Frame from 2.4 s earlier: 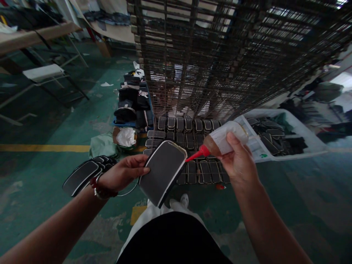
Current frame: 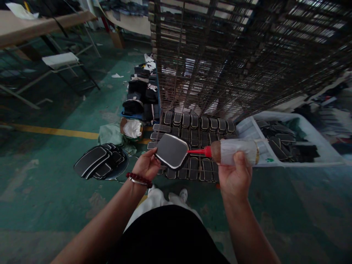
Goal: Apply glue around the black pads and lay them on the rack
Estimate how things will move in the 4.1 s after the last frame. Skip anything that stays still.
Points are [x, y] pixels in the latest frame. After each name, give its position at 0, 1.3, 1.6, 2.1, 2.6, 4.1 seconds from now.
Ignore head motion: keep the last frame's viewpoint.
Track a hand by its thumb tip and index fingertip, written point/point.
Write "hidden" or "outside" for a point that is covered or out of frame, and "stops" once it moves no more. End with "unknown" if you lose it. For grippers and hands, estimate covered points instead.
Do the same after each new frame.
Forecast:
glue squeeze bottle with red nozzle: [232, 152] [218, 160] [194, 168] [203, 163] [201, 161] [245, 146]
black pad with white edging: [172, 151] [161, 141] [180, 143] [183, 148] [177, 150] [176, 163]
left hand: [158, 150]/[160, 144] [156, 148]/[153, 144] [175, 150]/[174, 149] [161, 168]/[160, 165] [168, 158]/[174, 149] [160, 173]/[168, 163]
right hand: [239, 151]/[239, 143] [225, 155]/[215, 153] [203, 162]/[196, 158] [209, 157]/[202, 152] [207, 152]/[202, 150] [252, 141]/[250, 140]

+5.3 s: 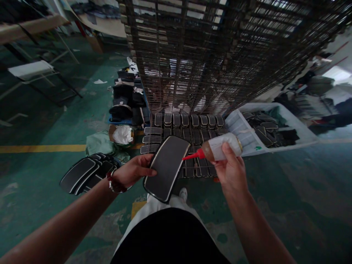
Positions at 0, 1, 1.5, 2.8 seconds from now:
glue squeeze bottle with red nozzle: [220, 148] [213, 164] [211, 152] [214, 146]
black pad with white edging: [167, 168] [163, 166] [165, 165] [185, 155]
left hand: [158, 175]/[165, 162] [160, 162]/[166, 154] [162, 162]/[167, 153] [183, 162]/[186, 152]
right hand: [225, 143]/[224, 143] [215, 166]/[218, 152] [213, 150]/[215, 143] [216, 143]/[218, 138]

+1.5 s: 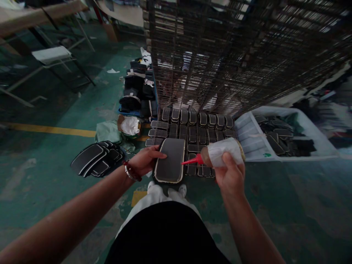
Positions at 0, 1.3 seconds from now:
black pad with white edging: [171, 161] [192, 153]
left hand: [168, 157]/[173, 149] [189, 160]/[193, 151]
right hand: [224, 152]/[226, 145] [226, 145]/[229, 140]

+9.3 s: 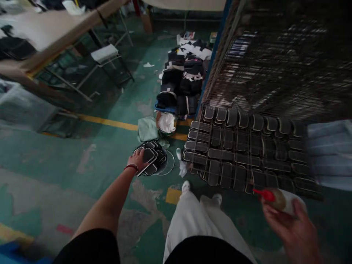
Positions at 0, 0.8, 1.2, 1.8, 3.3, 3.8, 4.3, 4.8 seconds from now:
black pad with white edging: [140, 159] [177, 171] [215, 183] outside outside outside outside outside

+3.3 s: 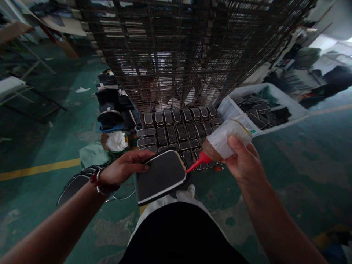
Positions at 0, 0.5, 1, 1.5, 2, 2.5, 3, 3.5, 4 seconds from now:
glue squeeze bottle with red nozzle: [224, 141] [220, 136] [222, 144] [229, 138] [224, 141] [217, 148] [214, 153] [219, 153] [222, 152]
black pad with white edging: [161, 176] [164, 185] [161, 176] [166, 172] [169, 168] [168, 165] [166, 163] [164, 156] [168, 152]
left hand: [151, 169]/[160, 159] [156, 177]/[166, 170] [151, 168]/[159, 158] [158, 164]/[160, 156] [163, 160]/[162, 154] [163, 155]/[166, 148] [157, 151]/[162, 143] [150, 148]/[156, 142] [151, 151]/[155, 144]
right hand: [231, 135]/[224, 139] [225, 130]/[220, 132] [230, 137]/[223, 138] [237, 131]/[231, 132] [231, 135]/[227, 136] [218, 146]/[220, 142] [216, 154]/[216, 144] [223, 151]/[221, 144] [226, 149]/[226, 142]

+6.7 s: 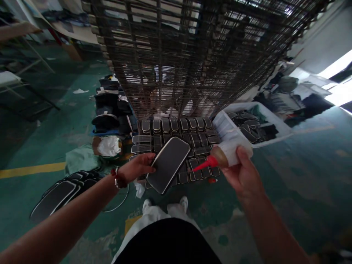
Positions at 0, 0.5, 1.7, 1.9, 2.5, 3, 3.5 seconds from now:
glue squeeze bottle with red nozzle: [230, 153] [233, 139] [225, 153] [222, 154] [215, 164] [214, 174] [202, 176]
black pad with white edging: [168, 164] [170, 171] [171, 171] [170, 171] [166, 173] [164, 172] [162, 164]
left hand: [157, 173]/[163, 163] [157, 179]/[164, 171] [160, 178]/[167, 167] [161, 176]/[168, 164] [160, 170]/[166, 161] [158, 167]/[165, 158] [157, 162]/[157, 156]
right hand: [237, 147]/[230, 143] [239, 135]/[237, 135] [230, 148]/[227, 147] [227, 150]/[223, 149] [218, 163]/[219, 153] [217, 178]/[219, 161] [210, 169]/[206, 165]

